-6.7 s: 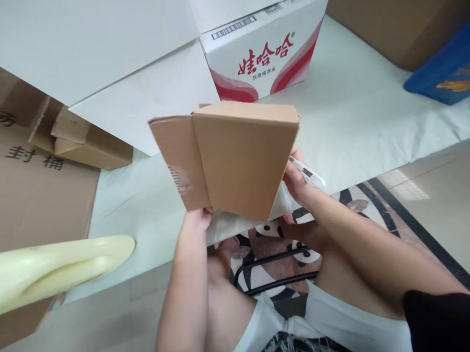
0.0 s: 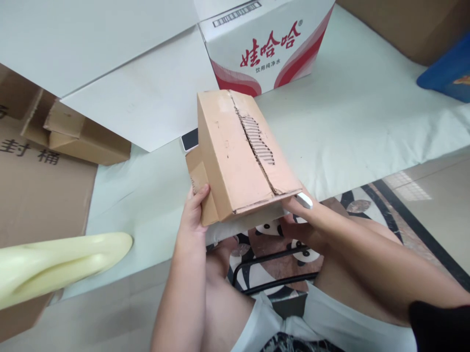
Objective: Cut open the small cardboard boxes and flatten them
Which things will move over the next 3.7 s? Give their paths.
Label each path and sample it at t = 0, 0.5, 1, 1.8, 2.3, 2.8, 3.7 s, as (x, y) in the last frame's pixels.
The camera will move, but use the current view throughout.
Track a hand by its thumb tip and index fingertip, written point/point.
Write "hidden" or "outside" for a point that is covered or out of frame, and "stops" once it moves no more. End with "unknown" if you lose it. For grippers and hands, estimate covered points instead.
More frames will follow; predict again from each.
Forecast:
small brown cardboard box with torn patch: (239, 156) (240, 157) (209, 153) (223, 163) (221, 166) (232, 174) (216, 168)
white utility knife: hidden (301, 204) (277, 203) (286, 186) (279, 193) (292, 188) (278, 197)
left hand: (212, 186)/(208, 174) (207, 184)/(204, 177) (187, 177)/(197, 172) (218, 182)/(227, 174) (227, 183)/(245, 179) (247, 197)/(268, 190) (221, 184)/(247, 177)

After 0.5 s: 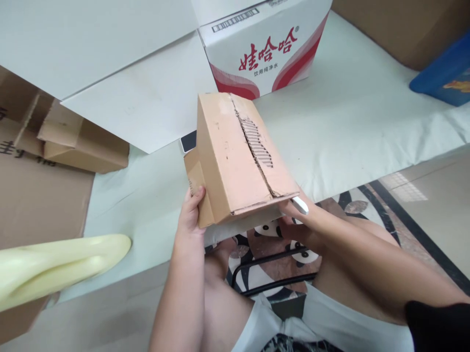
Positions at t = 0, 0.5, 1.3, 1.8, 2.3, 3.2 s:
small brown cardboard box with torn patch: (239, 158) (208, 154) (222, 165) (220, 167) (231, 175) (215, 169)
white utility knife: (299, 204) (275, 204) (284, 187) (277, 194) (290, 189) (276, 198)
left hand: (207, 186)/(203, 178) (187, 178)/(197, 173) (217, 183)/(226, 175) (226, 184)/(244, 180) (246, 197)/(267, 191) (220, 185)/(246, 178)
right hand: (264, 191)/(250, 180) (247, 208)/(259, 188) (256, 186)/(273, 170) (250, 201)/(267, 177) (260, 187)/(269, 173) (252, 197)/(261, 173)

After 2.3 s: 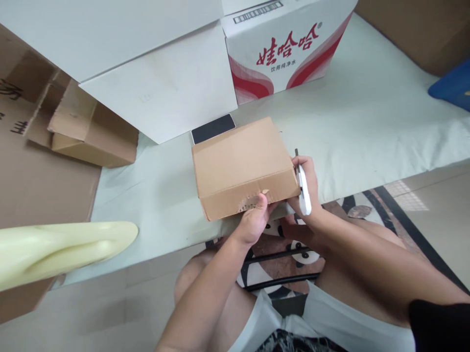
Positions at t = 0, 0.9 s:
small brown cardboard box with torn patch: (244, 168) (228, 161)
white utility knife: (303, 186) (288, 194)
left hand: (261, 190)/(279, 186) (232, 177)/(259, 172)
right hand: (272, 182)/(282, 168) (263, 192)/(273, 168)

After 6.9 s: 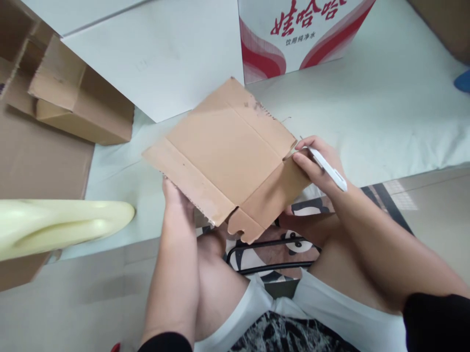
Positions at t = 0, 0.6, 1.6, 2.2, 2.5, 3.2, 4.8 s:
small brown cardboard box with torn patch: (226, 158) (242, 171) (311, 96) (385, 16) stops
white utility knife: (325, 165) (321, 161) (299, 129) (277, 95) (105, 156) (169, 121) (329, 187)
small brown cardboard box with clear tape: (84, 103) (84, 103) (84, 103) (84, 103) (84, 103) (153, 125) (242, 163)
left hand: (176, 159)/(185, 167) (194, 163)/(191, 157) (210, 166)/(219, 168) (184, 169)/(193, 172) (156, 183)/(160, 188) (88, 213)/(84, 214) unknown

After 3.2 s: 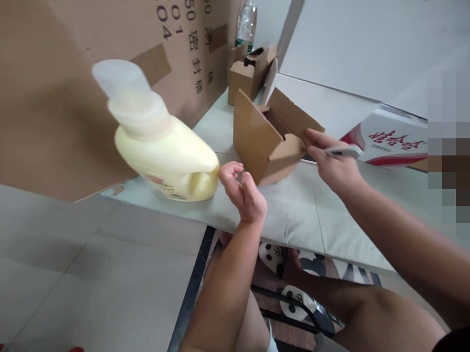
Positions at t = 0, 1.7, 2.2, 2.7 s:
white utility knife: (342, 152) (464, 252) (417, 242) outside
small brown cardboard box with clear tape: (273, 137) (349, 201) (325, 196) (382, 237)
right hand: (307, 150)/(302, 141) (431, 235)/(415, 219) (396, 219)/(379, 214) (434, 235)/(437, 234)

